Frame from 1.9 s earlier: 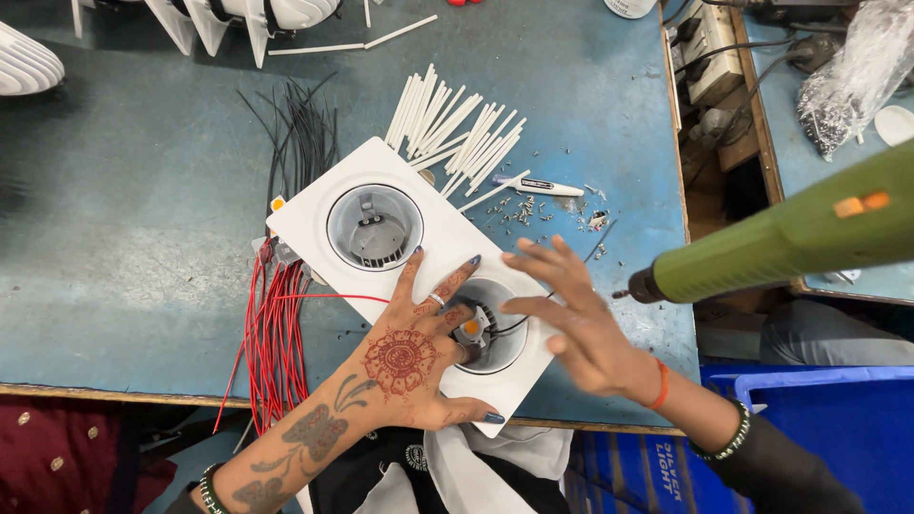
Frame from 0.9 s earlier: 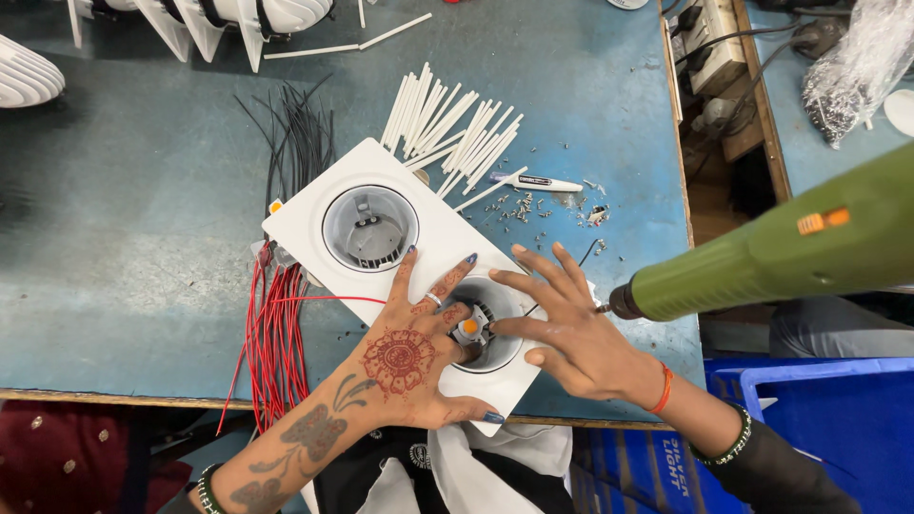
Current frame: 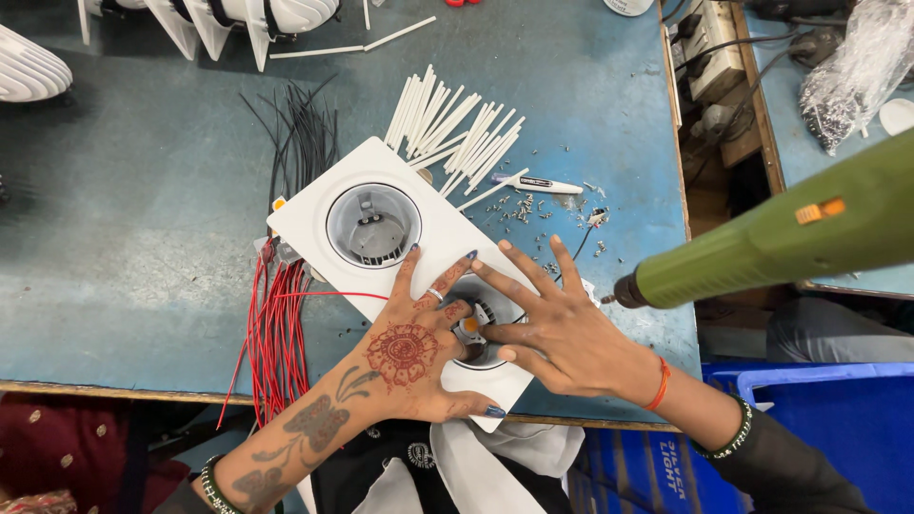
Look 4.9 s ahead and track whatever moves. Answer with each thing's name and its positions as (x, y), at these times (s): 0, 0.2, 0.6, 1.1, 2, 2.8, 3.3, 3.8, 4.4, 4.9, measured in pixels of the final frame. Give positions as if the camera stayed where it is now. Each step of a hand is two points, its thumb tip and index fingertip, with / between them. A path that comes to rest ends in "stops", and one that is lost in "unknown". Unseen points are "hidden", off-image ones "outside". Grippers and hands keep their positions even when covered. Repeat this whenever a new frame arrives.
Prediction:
green electric screwdriver: (785, 236) (785, 236) (785, 236) (785, 236) (785, 236) (785, 236) (864, 226) (878, 236) (831, 212) (859, 319)
small metal screw: hidden hidden hidden hidden hidden (585, 298) (590, 316) (598, 318) (615, 335) (634, 356)
right hand: (499, 355)/(484, 338) (505, 354)/(491, 340) (656, 336)/(619, 301) (521, 204)/(516, 200) (599, 273)/(594, 264) (583, 304)/(583, 282) (591, 325)/(586, 306) (595, 326)/(597, 302) (716, 302)/(794, 186) outside

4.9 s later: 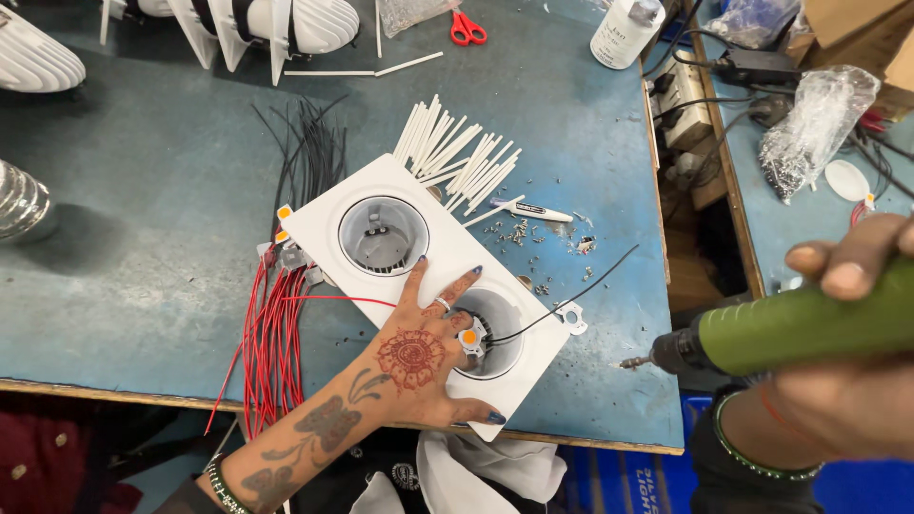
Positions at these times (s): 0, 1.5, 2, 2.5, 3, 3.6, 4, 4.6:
green electric screwdriver: (821, 326) (622, 311) (581, 317) (563, 314) (747, 296) (838, 262) outside outside
left hand: (489, 424)/(447, 376) (494, 431)/(434, 372) (493, 427)/(439, 369) (500, 429)/(443, 366) (494, 424)/(449, 363) (439, 324)/(462, 294) (496, 283)/(501, 246) (482, 229)/(478, 219)
right hand: outside (637, 374)/(590, 297) (612, 372)/(567, 295) (606, 366)/(558, 292) (778, 346)/(692, 257) (897, 312)/(892, 221) (858, 316)/(866, 229) (787, 242)/(865, 202)

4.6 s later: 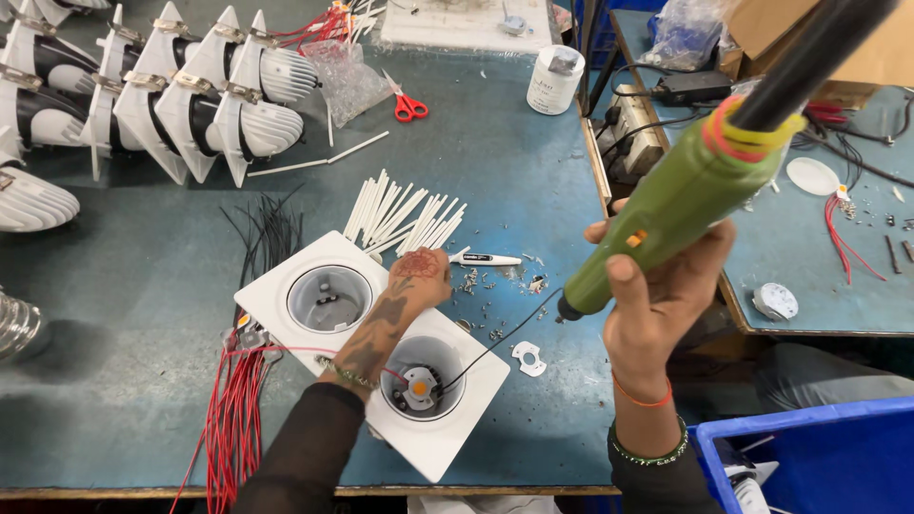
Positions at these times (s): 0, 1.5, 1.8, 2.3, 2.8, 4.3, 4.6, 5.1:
green electric screwdriver: (664, 211) (689, 213) (646, 125) (547, 69) (550, 87) (632, 173) stops
left hand: (446, 281)/(441, 272) (439, 226)/(439, 247) (436, 216)/(439, 241) (439, 218)/(439, 236) (442, 223)/(446, 238) (450, 279)/(452, 279) (456, 279)/(453, 278) (445, 278)/(446, 277)
right hand: (614, 254)/(680, 204) (727, 266)/(641, 192) (690, 177)/(592, 125) (590, 93)/(514, 59) (594, 105)/(521, 69) (641, 212)/(600, 147) (634, 218)/(593, 150) (630, 218)/(591, 151)

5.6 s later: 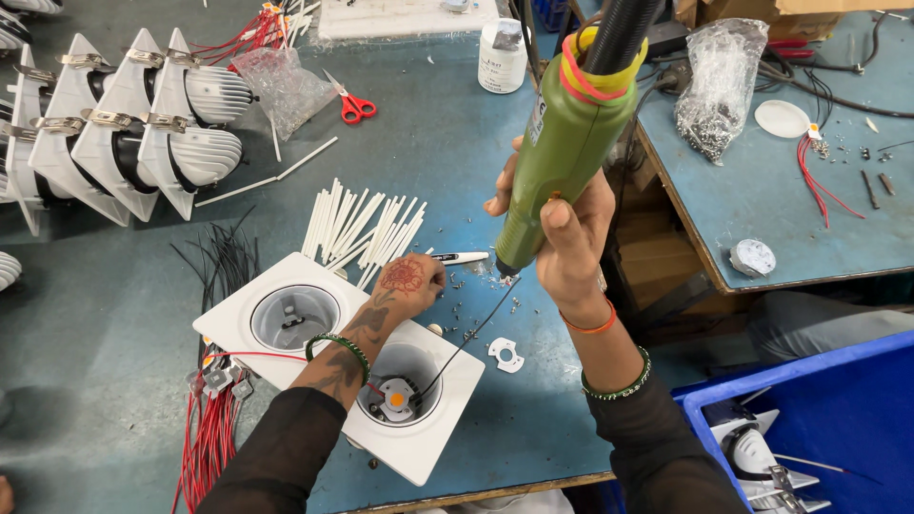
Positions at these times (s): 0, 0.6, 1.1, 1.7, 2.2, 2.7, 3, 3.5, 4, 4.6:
green electric screwdriver: (557, 161) (555, 166) (557, 166) (546, 169) (546, 169) (549, 171) (546, 172) (550, 170) (526, 191) (515, 199)
left hand: (436, 289)/(438, 290) (434, 273)/(436, 272) (434, 275)/(435, 275) (435, 276)/(443, 268) (431, 275)/(437, 273) (428, 275)/(433, 272) (428, 269)/(433, 272) (435, 270)/(437, 271) (436, 243)/(444, 232) (452, 237)/(446, 234)
right hand: (561, 211)/(526, 142) (557, 215)/(522, 148) (557, 215)/(524, 150) (544, 219)/(511, 155) (547, 216)/(510, 156) (549, 220)/(510, 158) (548, 223)/(509, 160) (551, 216)/(509, 156) (551, 195)/(514, 163) (513, 213)/(504, 153)

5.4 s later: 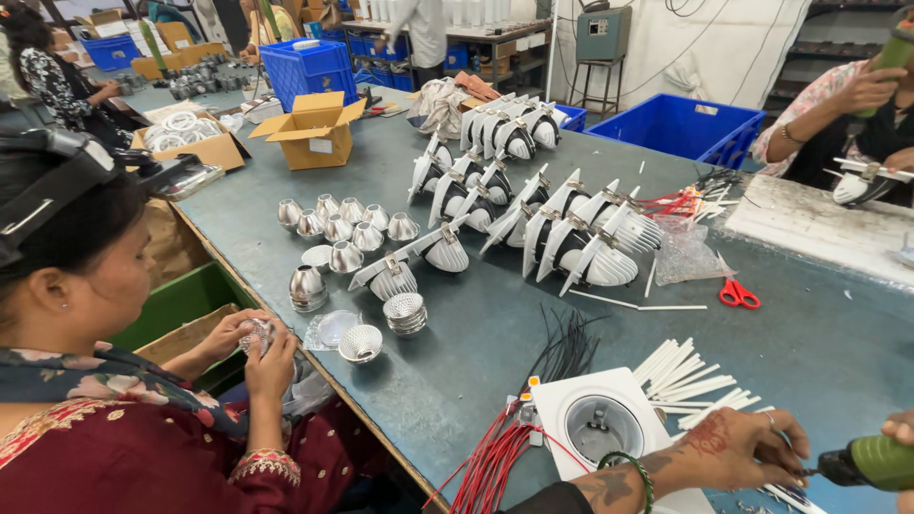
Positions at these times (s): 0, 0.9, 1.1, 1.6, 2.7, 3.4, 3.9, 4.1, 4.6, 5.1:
white twin-socket light fixture: (626, 478) (626, 478) (626, 478) (626, 478) (626, 478) (626, 478) (626, 478) (626, 478) (626, 478) outside
green electric screwdriver: (883, 463) outside outside outside outside outside outside outside outside outside
small metal screw: (803, 473) (824, 468) (825, 468) (821, 468) hidden hidden hidden hidden hidden hidden
left hand: (789, 479)/(783, 458) (812, 467)/(812, 435) (813, 468)/(812, 429) (815, 477)/(821, 426) (789, 461)/(815, 420) (794, 465)/(815, 415) (792, 462)/(812, 422) (787, 464)/(807, 421) (794, 453)/(822, 419) outside
right hand: outside/(898, 369) outside outside outside outside outside/(801, 507) outside/(773, 496) outside/(758, 502) outside/(787, 489) outside

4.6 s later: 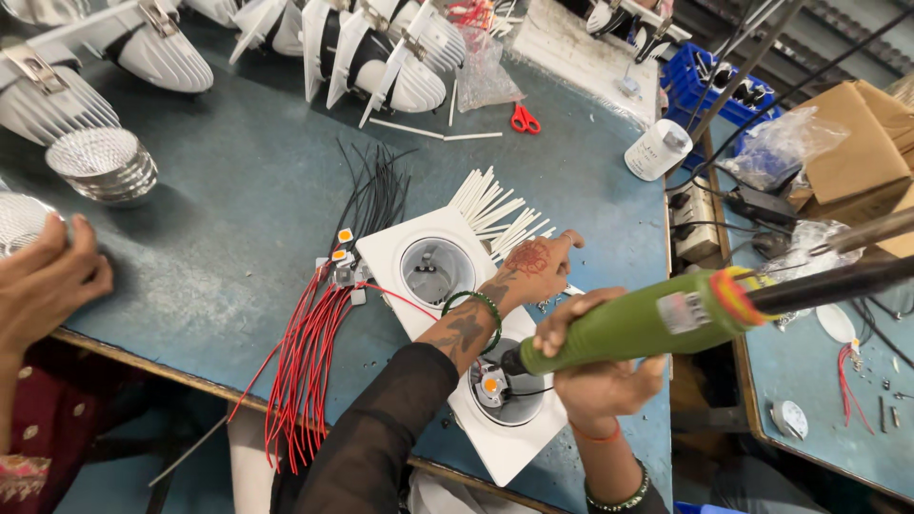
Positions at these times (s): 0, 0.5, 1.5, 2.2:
white twin-socket light fixture: (470, 327) (516, 362) (459, 382) (486, 368)
green electric screwdriver: (640, 326) (836, 404) outside (840, 363)
LED chip in white holder with red and black wires: (490, 384) (534, 418) (464, 321) (466, 321)
left hand: (558, 274)/(577, 244) (559, 404)/(552, 350) (444, 320)/(428, 327) (446, 355)/(440, 346)
right hand: (670, 356)/(584, 317) (909, 393)/(827, 314) outside (692, 403)/(707, 412)

